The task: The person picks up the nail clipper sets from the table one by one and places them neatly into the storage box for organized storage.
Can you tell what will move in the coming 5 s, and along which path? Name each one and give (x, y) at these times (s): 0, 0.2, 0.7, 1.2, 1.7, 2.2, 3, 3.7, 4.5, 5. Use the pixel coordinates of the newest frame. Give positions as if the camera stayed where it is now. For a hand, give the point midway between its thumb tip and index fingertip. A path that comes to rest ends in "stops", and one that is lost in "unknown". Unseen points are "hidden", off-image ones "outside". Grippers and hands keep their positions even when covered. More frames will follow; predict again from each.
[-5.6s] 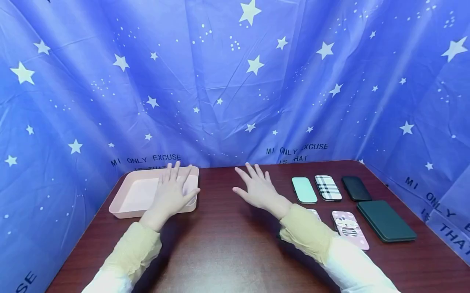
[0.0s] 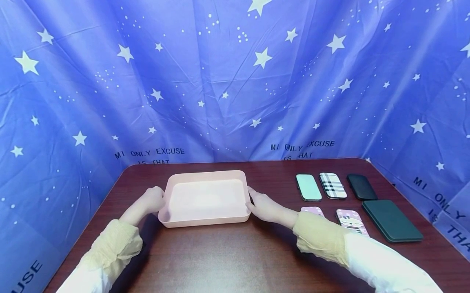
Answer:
pink plastic tray: (206, 199) (208, 200) (214, 202) (218, 204) (225, 204) (231, 206) (242, 209) (247, 210) (251, 213) (251, 213)
right hand: (254, 194) (256, 195) (261, 197) (266, 200) (274, 201) (280, 203) (292, 206) (298, 205) (302, 208) (300, 208)

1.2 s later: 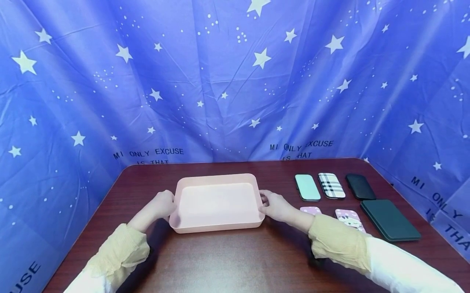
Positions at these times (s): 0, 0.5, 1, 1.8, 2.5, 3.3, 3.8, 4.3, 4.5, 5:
pink plastic tray: (217, 204) (224, 204) (230, 206) (241, 209) (246, 211) (250, 213) stops
left hand: (176, 207) (183, 208) (189, 209) (201, 215) (207, 203) (210, 190) stops
right hand: (266, 200) (273, 201) (280, 203) (291, 206) (297, 205) (301, 208) (299, 208) (310, 202) (313, 209) (318, 219)

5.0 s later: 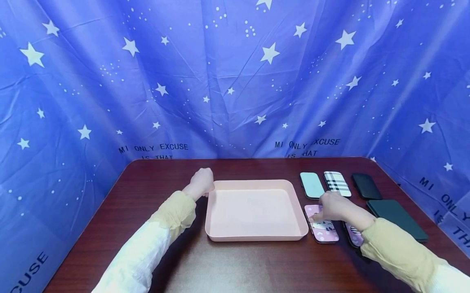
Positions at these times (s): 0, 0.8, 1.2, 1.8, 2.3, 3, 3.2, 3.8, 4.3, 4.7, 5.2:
pink cartoon nail clipper case: (322, 224) (320, 222) (320, 223) (323, 217) (320, 207) (302, 196) (294, 195) (268, 196) (256, 195) (245, 199) (234, 204)
right hand: (323, 218) (321, 214) (325, 214) (327, 210) (325, 199) (308, 185) (300, 185) (274, 186) (264, 185) (252, 190) (241, 195)

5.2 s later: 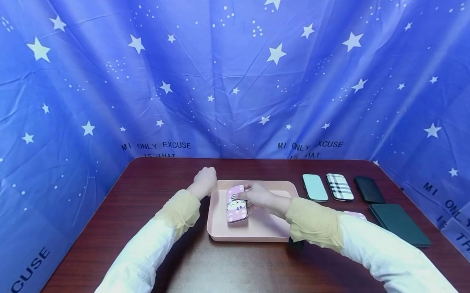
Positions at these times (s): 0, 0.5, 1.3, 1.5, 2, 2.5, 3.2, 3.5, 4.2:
pink cartoon nail clipper case: (236, 204) (227, 206) (222, 209) stops
right hand: (244, 196) (235, 198) (229, 202) (229, 202) (230, 204) (233, 205) (236, 198) (238, 195) (249, 180)

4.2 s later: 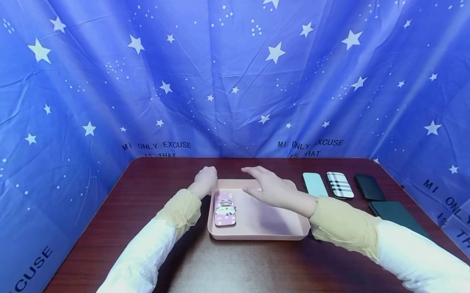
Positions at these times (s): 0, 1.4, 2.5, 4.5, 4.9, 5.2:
pink cartoon nail clipper case: (353, 218) (353, 218) (353, 218) (353, 218) (357, 230) (356, 230)
right hand: (249, 179) (320, 177) (327, 193) (362, 216) stops

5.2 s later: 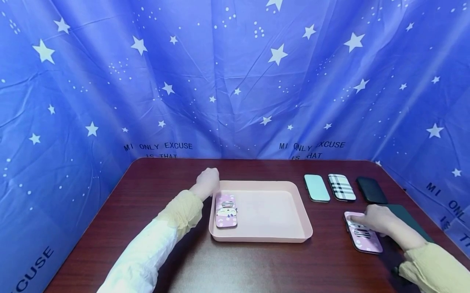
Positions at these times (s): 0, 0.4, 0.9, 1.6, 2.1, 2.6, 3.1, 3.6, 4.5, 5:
pink cartoon nail clipper case: (363, 232) (362, 232) (361, 230) (361, 230) (360, 228) (358, 223) (351, 219) (340, 204) (315, 191) (300, 188)
right hand: (366, 222) (366, 221) (367, 219) (368, 216) (368, 215) (366, 211) (358, 205) (348, 193) (325, 179) (309, 175)

